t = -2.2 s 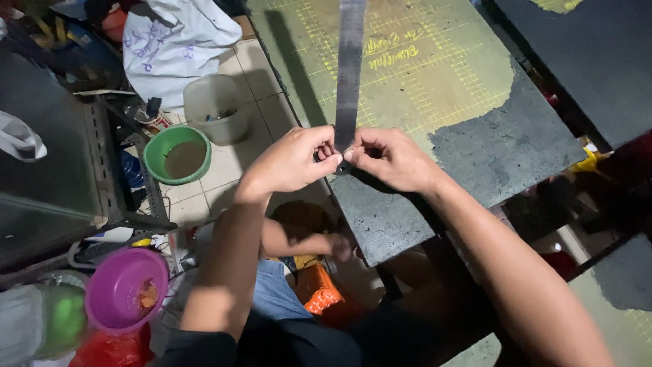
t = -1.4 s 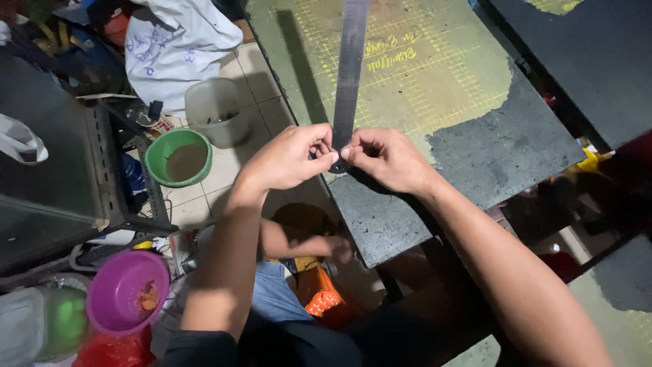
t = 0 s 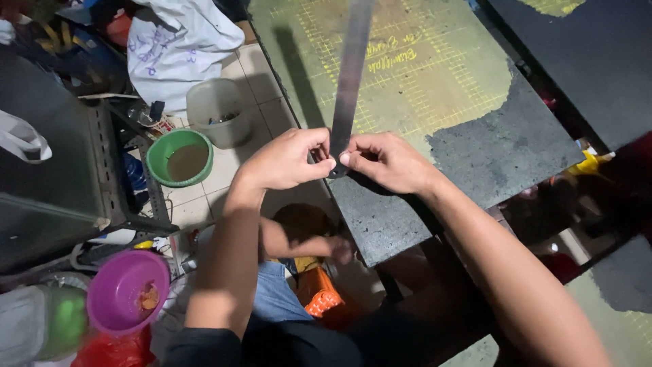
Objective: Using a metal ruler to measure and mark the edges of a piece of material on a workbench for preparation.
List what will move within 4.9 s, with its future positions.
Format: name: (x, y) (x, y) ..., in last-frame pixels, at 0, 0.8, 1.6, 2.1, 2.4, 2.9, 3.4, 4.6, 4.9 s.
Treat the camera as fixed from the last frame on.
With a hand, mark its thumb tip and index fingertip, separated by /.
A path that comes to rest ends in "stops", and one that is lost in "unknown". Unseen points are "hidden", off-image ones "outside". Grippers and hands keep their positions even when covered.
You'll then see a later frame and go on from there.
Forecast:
long steel ruler: (349, 80) (336, 83) (322, 85) (317, 89) (324, 89) (322, 89) (326, 87) (320, 93) (324, 89)
left hand: (331, 164)/(328, 160) (330, 162)/(327, 163) (324, 165)/(316, 165) (322, 169)/(316, 169) (315, 165)/(314, 167) (319, 169)/(316, 170) (322, 161)/(323, 164) (319, 172)/(316, 175) (321, 171)/(315, 172)
right hand: (344, 161)/(347, 166) (343, 152)/(343, 160) (339, 156)/(337, 164) (337, 162)/(336, 167) (331, 162)/(328, 165) (337, 163)/(336, 167) (341, 155)/(340, 162) (334, 163)/(338, 169) (335, 161)/(335, 168)

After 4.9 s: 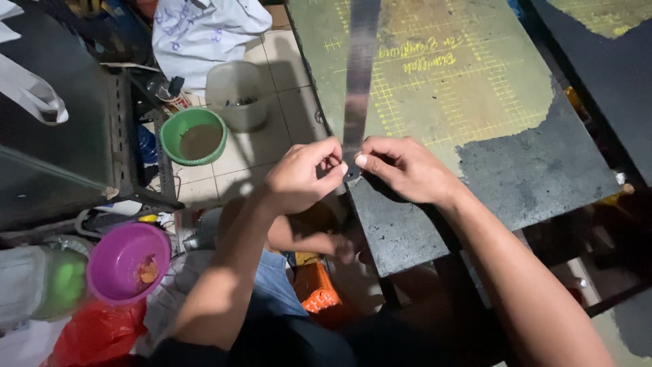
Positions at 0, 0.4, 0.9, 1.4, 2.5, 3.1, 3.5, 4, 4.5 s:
long steel ruler: (359, 82) (361, 90) (381, 73) (381, 81) (372, 90) (373, 89) (365, 95) (360, 95) (368, 98)
left hand: (343, 169)/(337, 169) (342, 171)/(339, 172) (354, 155)/(351, 155) (355, 162)/(352, 163) (352, 166)/(352, 167) (350, 163)/(356, 163) (346, 165)/(345, 166) (344, 162)/(343, 167) (346, 164)/(350, 168)
right hand: (360, 159)/(359, 167) (359, 163)/(357, 169) (369, 148)/(372, 158) (368, 155)/(364, 159) (368, 157)/(367, 165) (369, 154)/(365, 164) (365, 158)/(361, 165) stops

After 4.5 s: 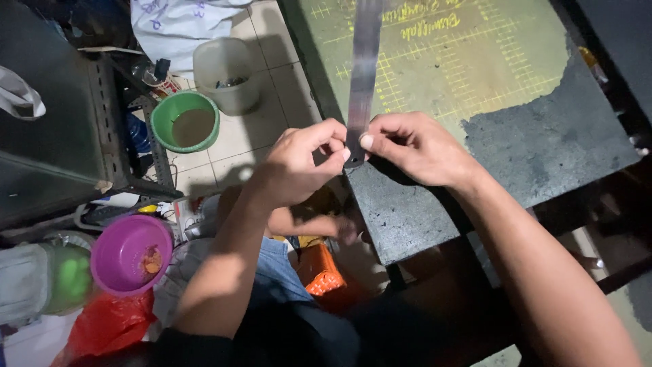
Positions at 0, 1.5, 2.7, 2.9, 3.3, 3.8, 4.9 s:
long steel ruler: (363, 73) (351, 82) (352, 79) (358, 77) (367, 73) (361, 74) (355, 77)
left hand: (342, 150)/(347, 153) (348, 156)/(343, 154) (344, 156)/(337, 157) (348, 154)/(342, 155) (358, 143)/(354, 141) (360, 145)/(350, 146) (358, 150)/(347, 147)
right hand: (365, 142)/(364, 152) (366, 141)/(365, 151) (363, 144)/(362, 153) (365, 141)/(363, 151) (372, 129)/(369, 142) (370, 136)/(371, 144) (368, 140)/(369, 147)

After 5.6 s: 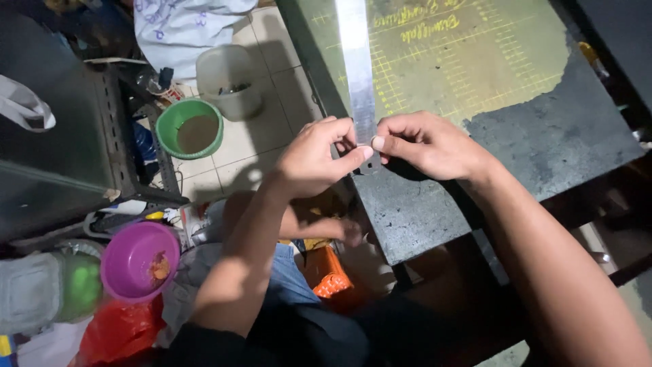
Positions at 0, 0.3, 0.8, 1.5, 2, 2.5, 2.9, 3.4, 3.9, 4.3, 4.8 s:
long steel ruler: (359, 75) (392, 62) (449, 61) (413, 54) (394, 63) (378, 63) (378, 67) (380, 66) (387, 68) (391, 69) (386, 73)
left hand: (364, 151)/(354, 151) (361, 120)/(362, 129) (373, 111)/(369, 126) (386, 129)/(361, 134) (383, 131)/(358, 142) (382, 139)/(354, 145) (378, 140)/(349, 147) (381, 138)/(349, 146) (380, 145)/(345, 147) (380, 141)/(350, 143) (376, 140)/(344, 147)
right hand: (373, 142)/(377, 159) (375, 132)/(376, 143) (425, 100)/(433, 84) (393, 113)/(388, 117) (394, 127)/(387, 125) (389, 130)/(387, 131) (389, 133)/(389, 134) (389, 130)/(390, 133) (391, 136)/(392, 141) (390, 130)/(387, 133) (389, 136)/(392, 140)

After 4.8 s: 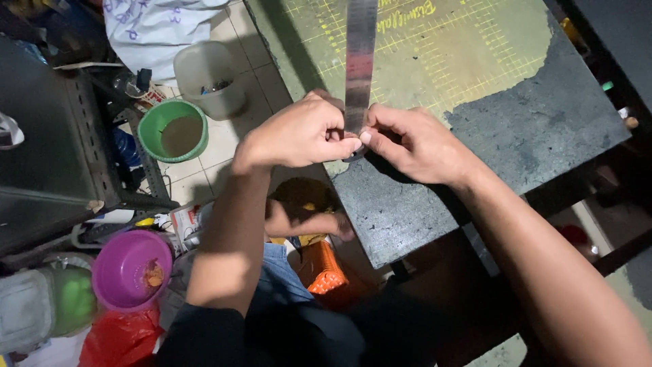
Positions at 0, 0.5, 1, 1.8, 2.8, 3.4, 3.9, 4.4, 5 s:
long steel ruler: (359, 69) (365, 69) (363, 66) (352, 71) (349, 67) (350, 61) (359, 56) (352, 60) (354, 67)
left hand: (354, 140)/(320, 150) (363, 128)/(331, 139) (356, 129)/(333, 146) (354, 138)/(332, 144) (354, 138)/(328, 146) (351, 140)/(325, 148) (359, 134)/(337, 145) (359, 136)/(334, 148) (356, 139)/(329, 150)
right hand: (367, 135)/(370, 139) (370, 122)/(364, 125) (368, 126)/(367, 129) (365, 130)/(363, 132) (366, 133)/(367, 132) (367, 133)/(368, 135) (375, 129)/(375, 131) (369, 131)/(372, 135) (369, 132)/(372, 134)

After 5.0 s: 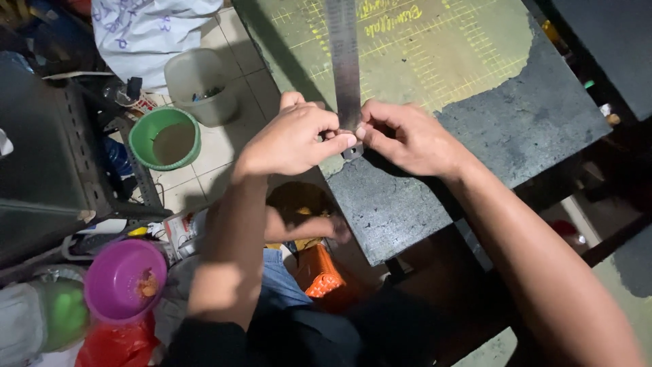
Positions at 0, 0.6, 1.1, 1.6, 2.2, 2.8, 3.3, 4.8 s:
long steel ruler: (345, 69) (345, 60) (349, 56) (395, 32) (393, 37) (386, 45) (391, 43) (385, 43)
left hand: (349, 139)/(323, 151) (342, 140)/(314, 146) (346, 145)/(317, 151) (370, 114)/(350, 132) (379, 128)/(356, 137) (377, 128)/(350, 138) (380, 129)/(350, 139) (373, 128)/(348, 138)
right hand: (362, 132)/(364, 135) (357, 133)/(358, 137) (357, 136)/(356, 142) (382, 106)/(382, 112) (384, 118)/(382, 125) (382, 121)/(383, 130) (386, 120)/(386, 131) (379, 121)/(382, 131)

